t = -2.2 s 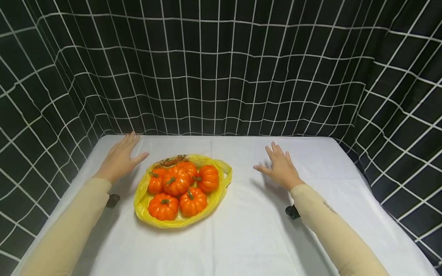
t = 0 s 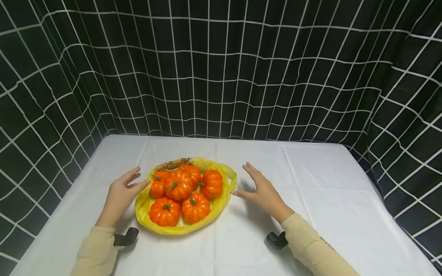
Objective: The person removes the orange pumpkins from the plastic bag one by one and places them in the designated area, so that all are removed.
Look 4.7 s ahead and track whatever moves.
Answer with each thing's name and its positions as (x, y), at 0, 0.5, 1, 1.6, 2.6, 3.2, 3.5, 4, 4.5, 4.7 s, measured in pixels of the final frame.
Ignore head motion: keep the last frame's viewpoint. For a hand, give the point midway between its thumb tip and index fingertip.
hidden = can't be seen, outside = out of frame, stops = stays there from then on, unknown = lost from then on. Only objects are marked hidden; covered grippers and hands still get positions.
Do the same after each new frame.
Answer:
small orange pumpkin: (212, 184) (212, 184) (212, 184) (212, 184) (210, 184) (211, 183) (215, 181) (223, 176) (234, 173) (240, 172)
left hand: (161, 170) (161, 174) (163, 177) stops
right hand: (246, 174) (238, 177) (231, 177) (222, 178) (217, 178) (220, 177) (223, 175) (231, 170) (241, 168) (247, 167)

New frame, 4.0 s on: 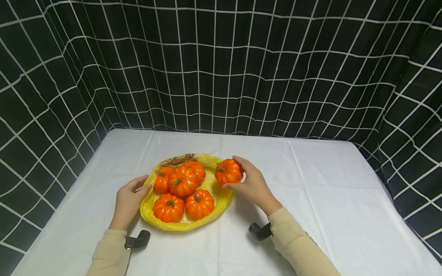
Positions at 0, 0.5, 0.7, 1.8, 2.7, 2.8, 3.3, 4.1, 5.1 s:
small orange pumpkin: (229, 173) (239, 170) (246, 170) (266, 172) (267, 176) stops
right hand: (237, 168) (247, 165) (253, 165) (273, 166) (275, 169) (275, 169) (277, 170) (278, 170) (246, 173)

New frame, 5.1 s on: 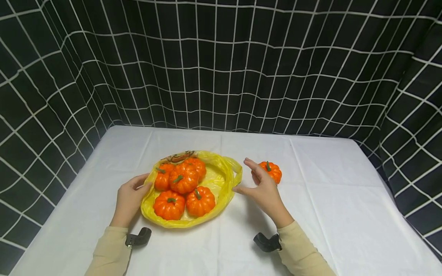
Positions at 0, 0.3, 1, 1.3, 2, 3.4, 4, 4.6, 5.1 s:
small orange pumpkin: (183, 179) (183, 179) (183, 179) (183, 179) (184, 178) (211, 173) (233, 173) (255, 174) (274, 176)
right hand: (246, 171) (232, 171) (211, 173) (205, 173) (196, 172) (222, 168) (243, 168) (261, 170) (280, 172)

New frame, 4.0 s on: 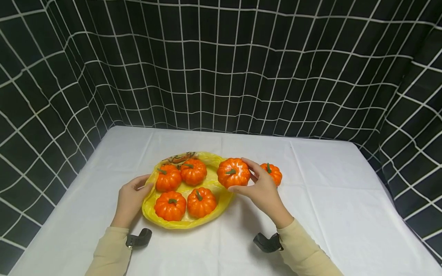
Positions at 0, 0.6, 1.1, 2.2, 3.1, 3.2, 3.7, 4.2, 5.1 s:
small orange pumpkin: (233, 174) (255, 175) (275, 178) (301, 178) (312, 179) (312, 179) (308, 179) stops
right hand: (243, 169) (262, 171) (281, 173) (306, 173) (317, 172) (317, 172) (313, 172) (312, 172) (316, 173)

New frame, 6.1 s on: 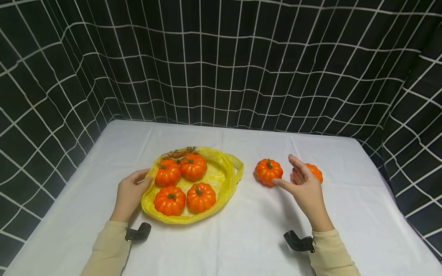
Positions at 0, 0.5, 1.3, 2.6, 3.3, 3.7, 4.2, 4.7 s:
small orange pumpkin: (201, 198) (201, 198) (201, 198) (201, 198) (202, 197) (212, 191) (241, 186) (269, 185)
right hand: (286, 165) (259, 170) (232, 183) (211, 187) (214, 188) (223, 184) (250, 180) (277, 179)

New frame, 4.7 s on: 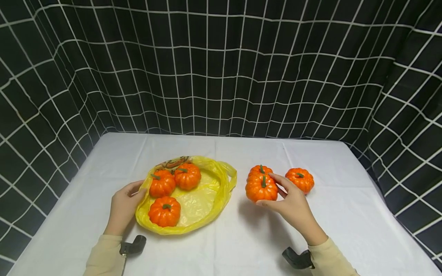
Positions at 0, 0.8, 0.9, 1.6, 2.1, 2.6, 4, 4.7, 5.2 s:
small orange pumpkin: (262, 189) (300, 185) (304, 185) (330, 185) (337, 183) (338, 180) (336, 184) stops
right hand: (269, 183) (306, 180) (309, 179) (333, 178) (340, 175) (340, 172) (339, 175) (339, 176) (341, 165)

